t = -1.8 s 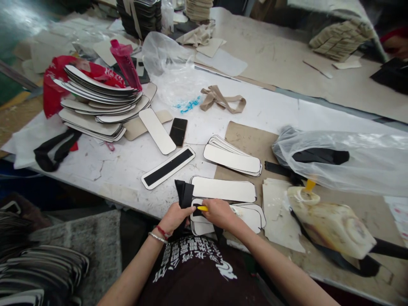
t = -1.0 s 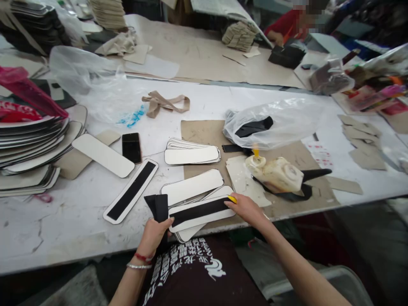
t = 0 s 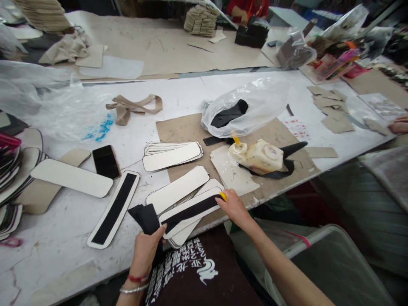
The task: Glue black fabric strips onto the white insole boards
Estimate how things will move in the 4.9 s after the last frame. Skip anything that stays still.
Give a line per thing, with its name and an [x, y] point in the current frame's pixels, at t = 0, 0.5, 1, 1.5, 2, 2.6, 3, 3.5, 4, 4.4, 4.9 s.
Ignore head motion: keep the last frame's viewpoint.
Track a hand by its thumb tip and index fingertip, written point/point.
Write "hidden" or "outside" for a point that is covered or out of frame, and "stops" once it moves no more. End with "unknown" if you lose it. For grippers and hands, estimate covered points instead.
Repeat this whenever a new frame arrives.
yellow-handled glue brush: [224, 196] [225, 194] [226, 194] [227, 193] [234, 196] [240, 211] [241, 208] [238, 212] [235, 212] stops
bunch of black fabric strips: [146, 218] [148, 217] [147, 217] [148, 216] [146, 217] [126, 233] [128, 234] [121, 241] stops
black fabric strip: [191, 212] [193, 211] [191, 211] [190, 211] [193, 211] [186, 219] [191, 214] [188, 219] [184, 221] stops
white insole board: [193, 218] [193, 218] [193, 218] [193, 218] [193, 217] [179, 235] [181, 232] [177, 241] [179, 238] [179, 230] [180, 231]
left hand: [167, 223]/[162, 233] [167, 223]/[164, 230] [167, 223]/[163, 231] [169, 223]/[164, 229] [167, 224]/[163, 229] [148, 238]/[147, 236] [146, 237]/[151, 230] [145, 242]/[148, 238] [146, 241]/[146, 235] [147, 239]/[144, 238] [146, 241]/[144, 239]
right hand: [218, 199]/[222, 199] [218, 197]/[222, 198] [217, 196]/[224, 199] [217, 196]/[223, 198] [218, 195]/[228, 195] [224, 198]/[233, 206] [221, 197]/[230, 200] [222, 200]/[230, 205] [218, 201]/[224, 202] stops

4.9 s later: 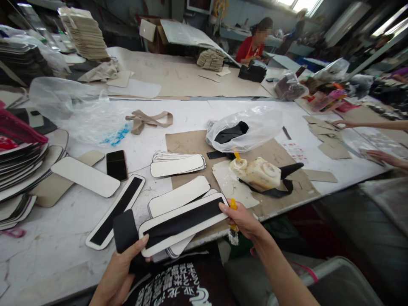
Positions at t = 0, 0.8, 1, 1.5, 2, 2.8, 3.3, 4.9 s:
yellow-handled glue brush: [233, 218] [233, 222] [231, 223] [233, 227] [228, 229] [225, 225] [209, 225] [259, 158]
bunch of black fabric strips: [126, 231] [131, 231] [127, 231] [128, 234] [129, 236] [122, 234] [104, 250] hidden
black fabric strip: [184, 222] [192, 218] [191, 219] [192, 223] [185, 226] [189, 222] [179, 225] [119, 206]
white insole board: [184, 224] [191, 221] [190, 221] [191, 225] [185, 228] [189, 224] [178, 227] [119, 207]
left hand: [149, 236]/[146, 238] [149, 233]/[148, 232] [153, 236]/[150, 234] [149, 238]/[151, 235] [149, 239]/[147, 236] [139, 230]/[146, 231] [124, 252]/[131, 246] unknown
right hand: [220, 205]/[226, 210] [219, 207]/[226, 213] [219, 208]/[226, 214] [219, 212]/[227, 220] [222, 209]/[225, 218] [216, 206]/[219, 210] [197, 203]/[203, 209] [254, 157]/[255, 158]

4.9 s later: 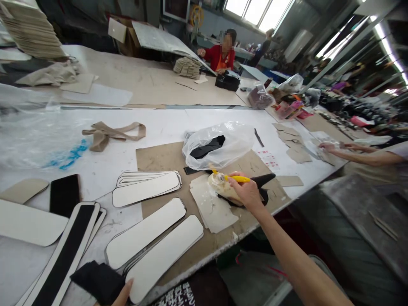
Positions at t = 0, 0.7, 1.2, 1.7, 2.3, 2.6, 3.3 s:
yellow-handled glue brush: [235, 178] [224, 178] [195, 246] [177, 262] [205, 248] [194, 265] [179, 273]
bunch of black fabric strips: hidden [97, 285] [102, 277] stops
right hand: [230, 179]/[231, 177] [223, 176]/[223, 176] [190, 245]/[194, 239] [173, 264]/[175, 258] [201, 247]/[198, 242] [194, 260]/[188, 254] [175, 273]/[174, 269]

